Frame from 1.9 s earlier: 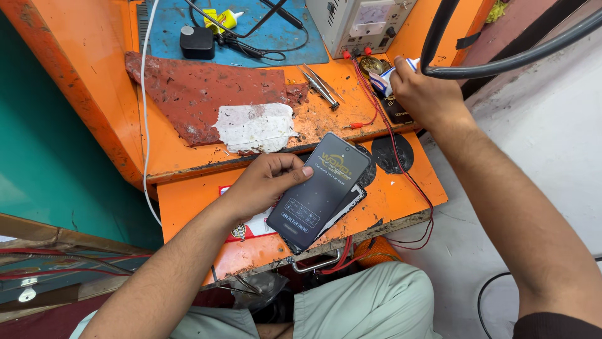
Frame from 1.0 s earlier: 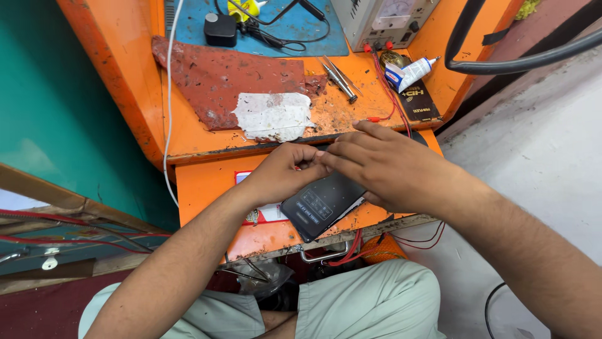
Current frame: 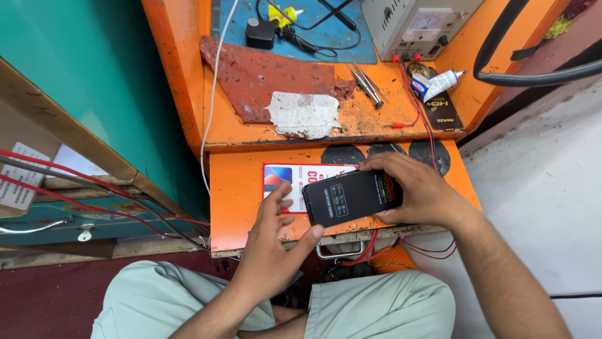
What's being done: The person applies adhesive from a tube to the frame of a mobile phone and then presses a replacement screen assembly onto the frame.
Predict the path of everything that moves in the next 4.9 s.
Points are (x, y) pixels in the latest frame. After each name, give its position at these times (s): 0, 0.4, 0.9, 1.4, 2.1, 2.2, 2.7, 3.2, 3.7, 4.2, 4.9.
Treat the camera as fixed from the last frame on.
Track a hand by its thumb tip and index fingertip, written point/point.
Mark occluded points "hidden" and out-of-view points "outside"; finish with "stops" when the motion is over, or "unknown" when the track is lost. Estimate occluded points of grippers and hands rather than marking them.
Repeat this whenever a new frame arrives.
black smartphone with replacement screen: (352, 197) (348, 199) (346, 200) (347, 211) (334, 222) (330, 228) (310, 268) (332, 296) (334, 292) (314, 263) (333, 274)
left hand: (317, 230)/(285, 185) (335, 236)/(292, 178) (326, 220)/(275, 180) (317, 214)/(308, 189) (300, 231)/(293, 207) (292, 238)/(285, 214) (247, 276)/(243, 245) (280, 285)/(279, 256) (281, 285)/(277, 257) (306, 276)/(295, 247) (343, 285)/(336, 255)
right hand: (379, 217)/(364, 170) (376, 218)/(360, 171) (372, 225)/(357, 175) (367, 235)/(360, 184) (369, 235)/(393, 183) (363, 244)/(382, 193) (370, 297)/(378, 234) (381, 335)/(403, 308) (381, 322)/(406, 299) (338, 267)/(348, 241) (323, 287)/(320, 262)

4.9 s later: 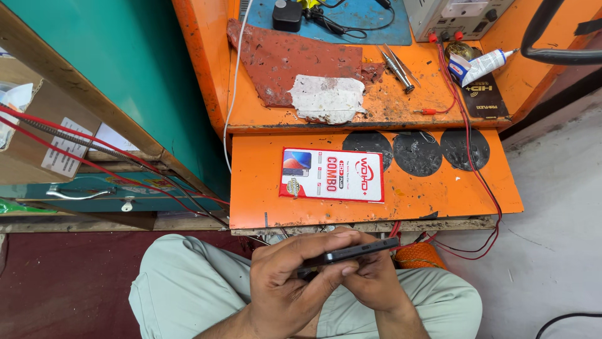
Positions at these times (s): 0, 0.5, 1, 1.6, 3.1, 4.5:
black smartphone with replacement screen: (343, 255) (353, 264) (356, 265) (357, 253) (299, 280) (272, 311)
red and white COMBO package: (331, 175) (331, 175) (331, 175) (331, 175) (326, 167) (315, 98)
orange sliding tray with black circles: (372, 177) (372, 177) (372, 177) (372, 177) (372, 177) (340, 138)
left hand: (350, 265)/(343, 234) (357, 276)/(354, 248) (359, 276)/(356, 250) (347, 264)/(345, 239) (293, 284)/(290, 267) (264, 311)/(266, 295)
right hand: (334, 268)/(333, 243) (367, 279)/(378, 244) (375, 272)/(384, 254) (377, 252)/(378, 231) (354, 202)/(342, 180) (323, 133)/(335, 131)

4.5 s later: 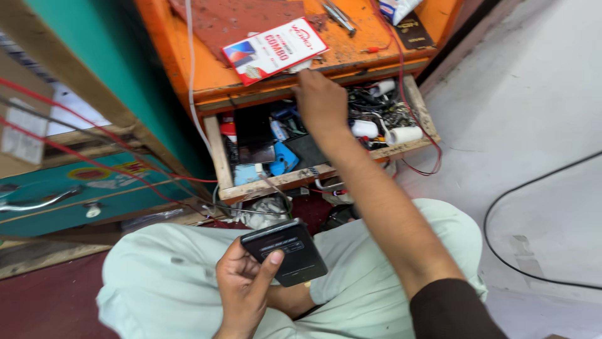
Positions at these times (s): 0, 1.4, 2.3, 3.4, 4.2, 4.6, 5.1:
black smartphone with replacement screen: (285, 252) (272, 235) (282, 162) (300, 168) (239, 169) (248, 164) (256, 164)
small light blue cloth: (248, 173) (248, 173) (331, 126) (342, 154) (330, 170) (304, 159) (314, 165)
left hand: (278, 253)/(275, 241) (264, 236)/(259, 219) (280, 167)/(274, 153) (300, 177)/(298, 160) (223, 176)/(213, 162) (227, 163)/(219, 149) (232, 163)/(227, 149)
right hand: (289, 89)/(300, 85) (345, 149)/(348, 145) (351, 124)/(359, 120) (342, 165)/(343, 149) (321, 173)/(318, 166) (301, 170)/(293, 154) (289, 174)/(292, 152)

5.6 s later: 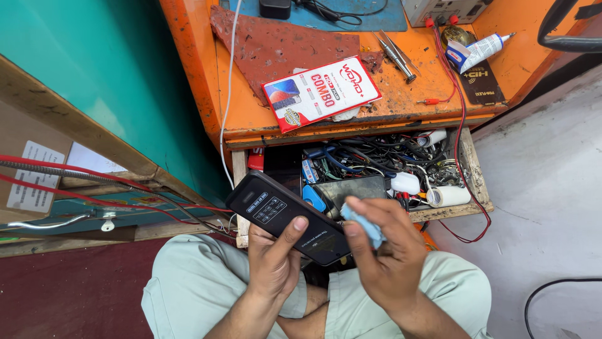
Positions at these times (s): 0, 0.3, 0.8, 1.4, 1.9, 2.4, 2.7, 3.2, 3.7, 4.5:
black smartphone with replacement screen: (289, 218) (289, 221) (264, 216) (265, 237) (337, 234) (352, 253) (354, 252) (336, 254) (296, 235) (308, 255)
small light blue cloth: (363, 224) (334, 223) (374, 227) (347, 251) (419, 234) (445, 246) (420, 244) (386, 254) (348, 241) (351, 195)
left hand: (301, 222)/(296, 206) (316, 229)/(310, 214) (267, 214)/(259, 202) (267, 238)/(257, 218) (276, 255)/(287, 211) (345, 262)/(345, 243) (344, 262)/(344, 243) (342, 261)/(342, 241) (308, 242)/(307, 231) (291, 226)/(310, 227)
right hand: (346, 225)/(349, 204) (321, 229)/(319, 208) (365, 232)/(361, 212) (337, 253)/(346, 232) (403, 234)/(414, 214) (452, 250)/(452, 229) (455, 254)/(444, 241) (377, 265)/(376, 245) (346, 241)/(346, 227) (350, 219)/(356, 201)

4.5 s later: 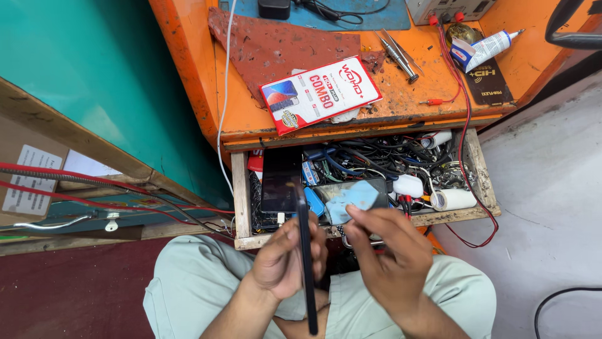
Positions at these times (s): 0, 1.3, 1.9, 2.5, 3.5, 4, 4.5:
black smartphone with replacement screen: (307, 259) (345, 266) (328, 239) (247, 217) (238, 205) (244, 211) (239, 210)
left hand: (290, 230)/(310, 230) (337, 247)/(357, 220) (329, 239)/(324, 218) (254, 215)/(276, 194) (243, 200)/(266, 185) (255, 208)/(269, 191) (247, 209)/(264, 191)
right hand: (348, 224)/(354, 205) (355, 263)/(369, 231) (352, 237)/(367, 199) (314, 218)/(313, 198) (317, 194)/(325, 175) (408, 157)/(401, 158) (390, 160)/(389, 166)

